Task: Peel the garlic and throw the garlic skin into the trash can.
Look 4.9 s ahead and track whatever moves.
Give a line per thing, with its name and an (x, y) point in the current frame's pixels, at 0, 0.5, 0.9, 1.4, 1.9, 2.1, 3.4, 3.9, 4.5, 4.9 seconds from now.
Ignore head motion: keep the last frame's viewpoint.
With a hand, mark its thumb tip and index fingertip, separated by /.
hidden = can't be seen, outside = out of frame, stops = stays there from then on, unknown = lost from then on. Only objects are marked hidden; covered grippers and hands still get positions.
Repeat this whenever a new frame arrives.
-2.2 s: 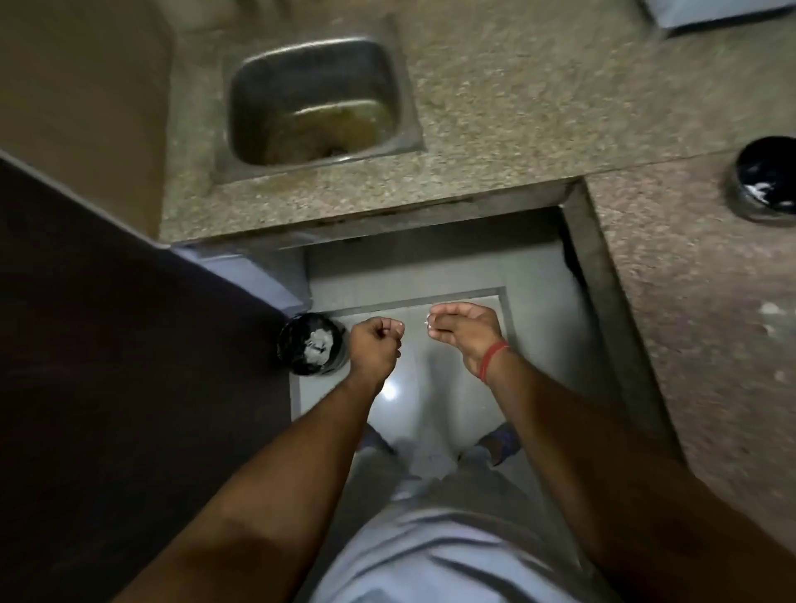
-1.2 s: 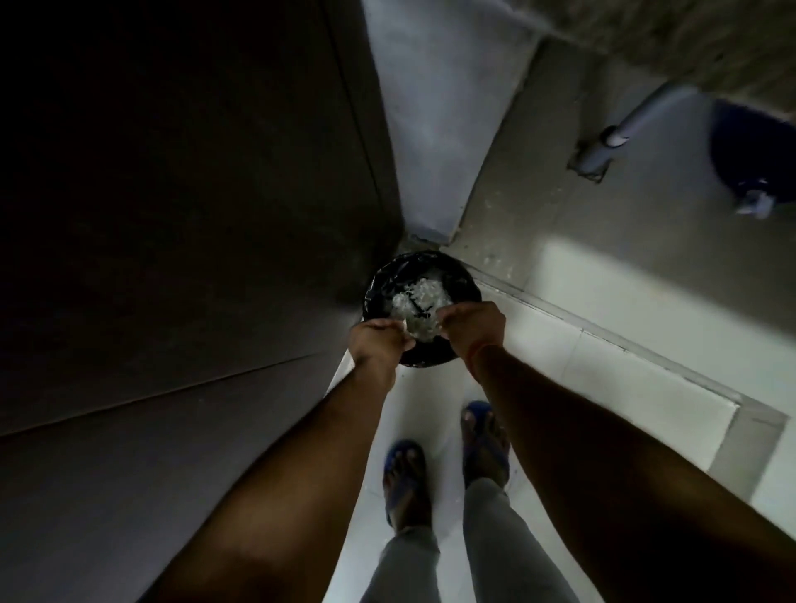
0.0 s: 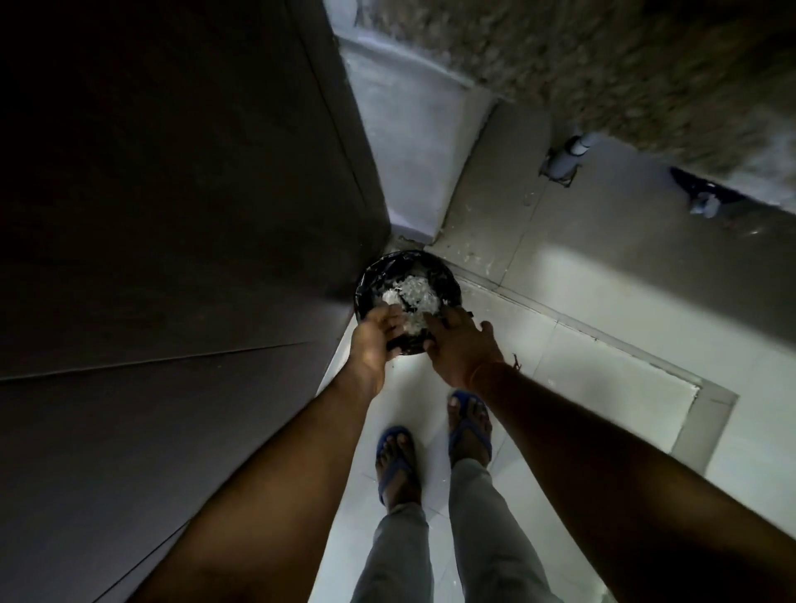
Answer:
left hand: (387, 311)/(404, 314) (726, 461)/(678, 389) unknown
right hand: (431, 339)/(430, 310) (771, 477)/outside unknown

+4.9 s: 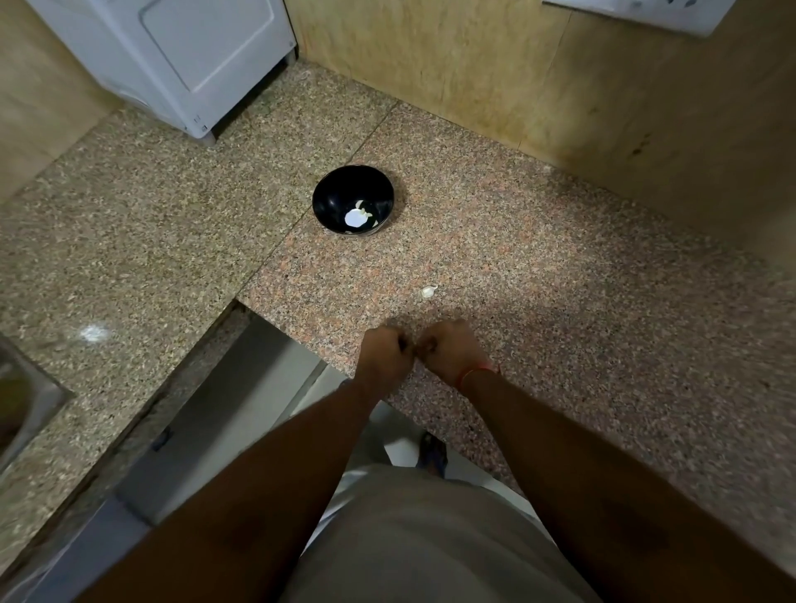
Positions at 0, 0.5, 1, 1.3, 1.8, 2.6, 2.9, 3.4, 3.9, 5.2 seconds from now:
left hand: (407, 350)/(406, 359) (399, 349)/(394, 356) (395, 348)/(389, 357) (395, 346)/(390, 354) (393, 349)/(389, 353) (404, 343)/(407, 356) (407, 353)/(408, 357) (401, 350)/(403, 352) (403, 348)/(407, 346) (409, 339)/(405, 333)
right hand: (427, 350)/(419, 354) (420, 348)/(419, 351) (419, 353)/(414, 354) (422, 352)/(414, 352) (423, 349)/(411, 351) (422, 344)/(414, 347) (424, 349)/(420, 357) (416, 346)/(419, 355) (416, 337)/(423, 355) (418, 333)/(417, 337)

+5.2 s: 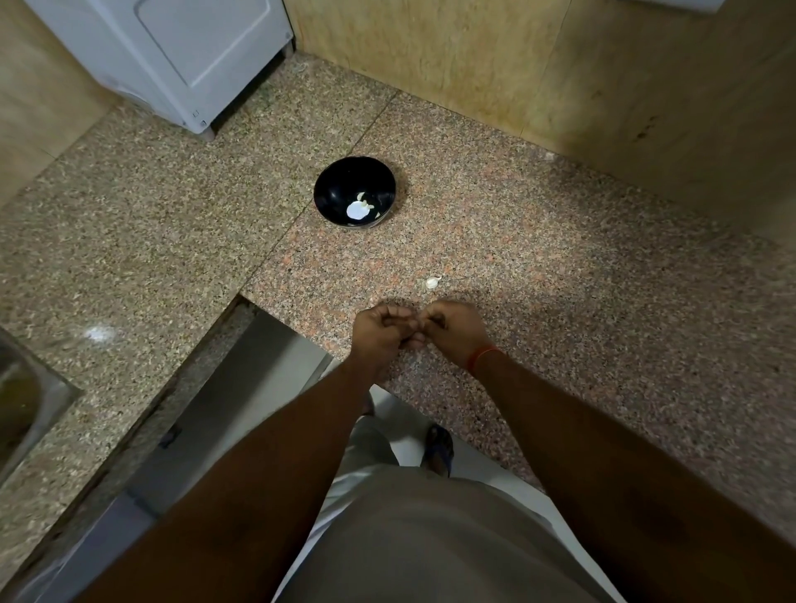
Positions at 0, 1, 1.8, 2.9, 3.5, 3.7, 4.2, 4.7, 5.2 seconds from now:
small thin garlic clove: (419, 323) (420, 320) (418, 322) outside (189, 602) outside hidden hidden hidden
left hand: (413, 330)/(410, 325) (410, 328)/(417, 323) (410, 331)/(417, 321) outside outside outside (102, 599)/(133, 585) (236, 407)/(259, 405) (395, 311)/(402, 313)
right hand: (423, 324)/(422, 327) (432, 319)/(430, 331) (422, 328)/(419, 321) outside (193, 600)/(195, 598) outside outside/(138, 595) (260, 420)/(255, 388) (423, 302)/(411, 284)

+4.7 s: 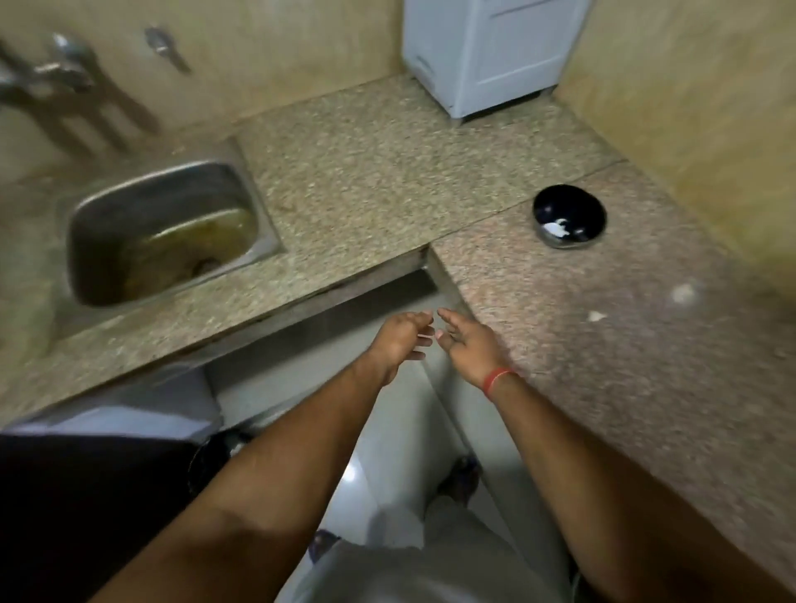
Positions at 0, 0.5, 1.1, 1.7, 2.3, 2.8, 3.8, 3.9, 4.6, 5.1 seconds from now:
plump white garlic clove: (596, 316) (581, 320) (580, 317) (571, 327) (573, 325) (572, 325) (570, 328) stops
left hand: (429, 314)/(437, 325) (569, 317)/(577, 322) (589, 311)/(587, 306) (579, 316)/(576, 314) (586, 325)/(580, 317) (579, 320)/(584, 316) (579, 319)/(580, 321) (576, 319)/(578, 321) (568, 320)/(570, 323) (566, 320)/(567, 322)
right hand: (436, 335)/(436, 312) (596, 323)/(590, 305) (595, 314)/(596, 310) (581, 328)/(587, 318) (586, 328)/(587, 322) (591, 327)/(586, 323) (587, 329)/(590, 328) stops

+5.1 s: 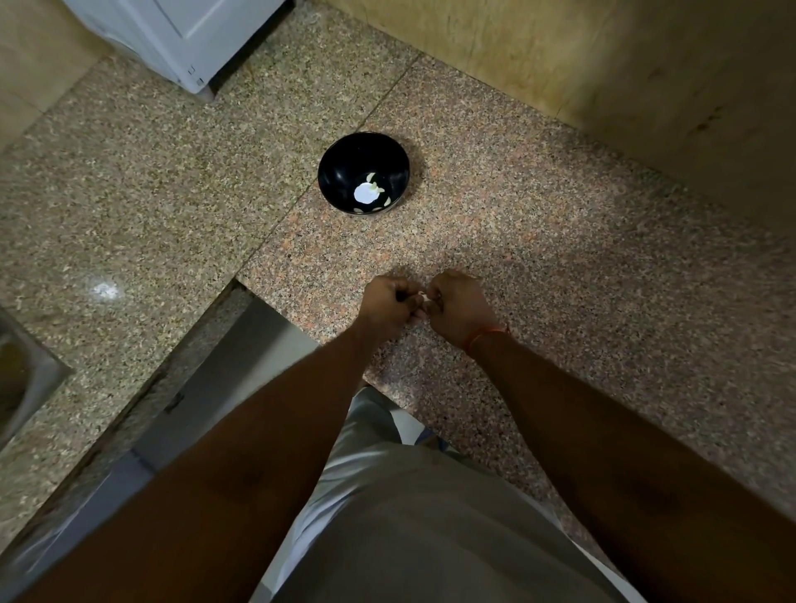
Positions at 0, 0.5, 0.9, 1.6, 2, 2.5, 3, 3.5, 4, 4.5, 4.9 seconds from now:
plump white garlic clove: (424, 297) (422, 296) (421, 296) (421, 297) (424, 296) (428, 295) (433, 291) (429, 283) (431, 274) stops
slender garlic clove: hidden hidden hidden hidden hidden hidden hidden (451, 289) (443, 314) (434, 332) (440, 331)
left hand: (412, 301)/(417, 300) (412, 304)/(419, 302) (413, 305)/(420, 307) (414, 308)/(417, 308) (416, 305)/(420, 304) (420, 303)/(424, 302) (428, 300)/(433, 296) (425, 284)/(428, 280) (429, 320)/(434, 312) (423, 335)/(419, 345) (411, 325)/(415, 320)
right hand: (434, 304)/(438, 304) (437, 306)/(437, 305) (431, 309)/(435, 306) (422, 316)/(433, 306) (434, 307)/(436, 315) (442, 303)/(439, 305) (446, 299)/(446, 299) (457, 294)/(455, 283) (446, 326)/(447, 315) (440, 342)/(434, 325) (444, 341)/(439, 331)

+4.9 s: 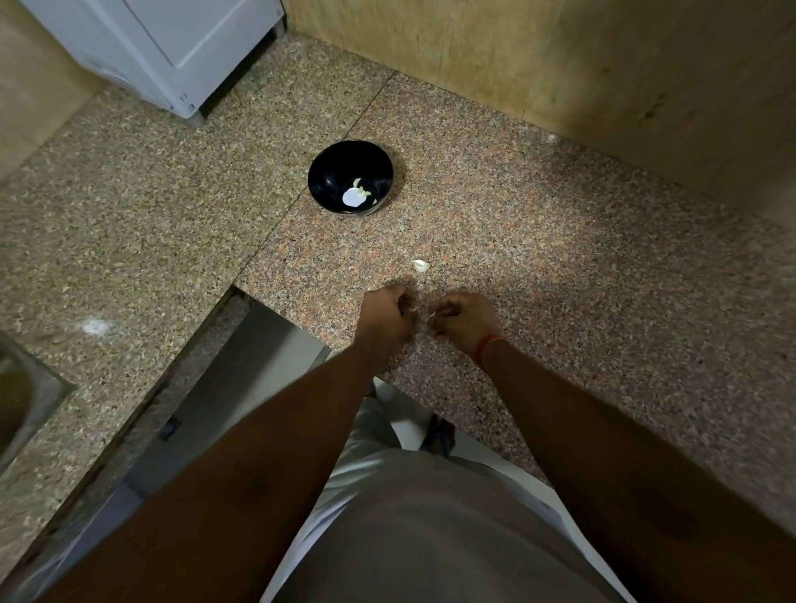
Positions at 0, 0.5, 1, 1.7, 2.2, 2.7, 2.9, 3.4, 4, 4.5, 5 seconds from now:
slender garlic clove: (433, 316) (428, 333) (424, 335) (430, 333) (431, 332) (429, 335) (432, 335) (434, 329) (437, 327) (443, 327) (448, 330)
left hand: (405, 314)/(409, 309) (412, 334)/(418, 334) (418, 338)/(411, 348) (425, 334)/(425, 337) (421, 335)/(423, 342) (419, 339)/(420, 345) (423, 340)/(423, 344) (420, 333)/(422, 338) (427, 331)/(430, 338) (438, 320)/(440, 332) (440, 328)/(445, 334)
right hand: (438, 326)/(432, 316) (436, 338)/(430, 332) (435, 339)/(429, 336) (438, 336)/(433, 335) (449, 332)/(440, 335) (450, 336)/(443, 341) (455, 337)/(447, 340) (458, 337)/(447, 336) (449, 329)/(444, 328) stops

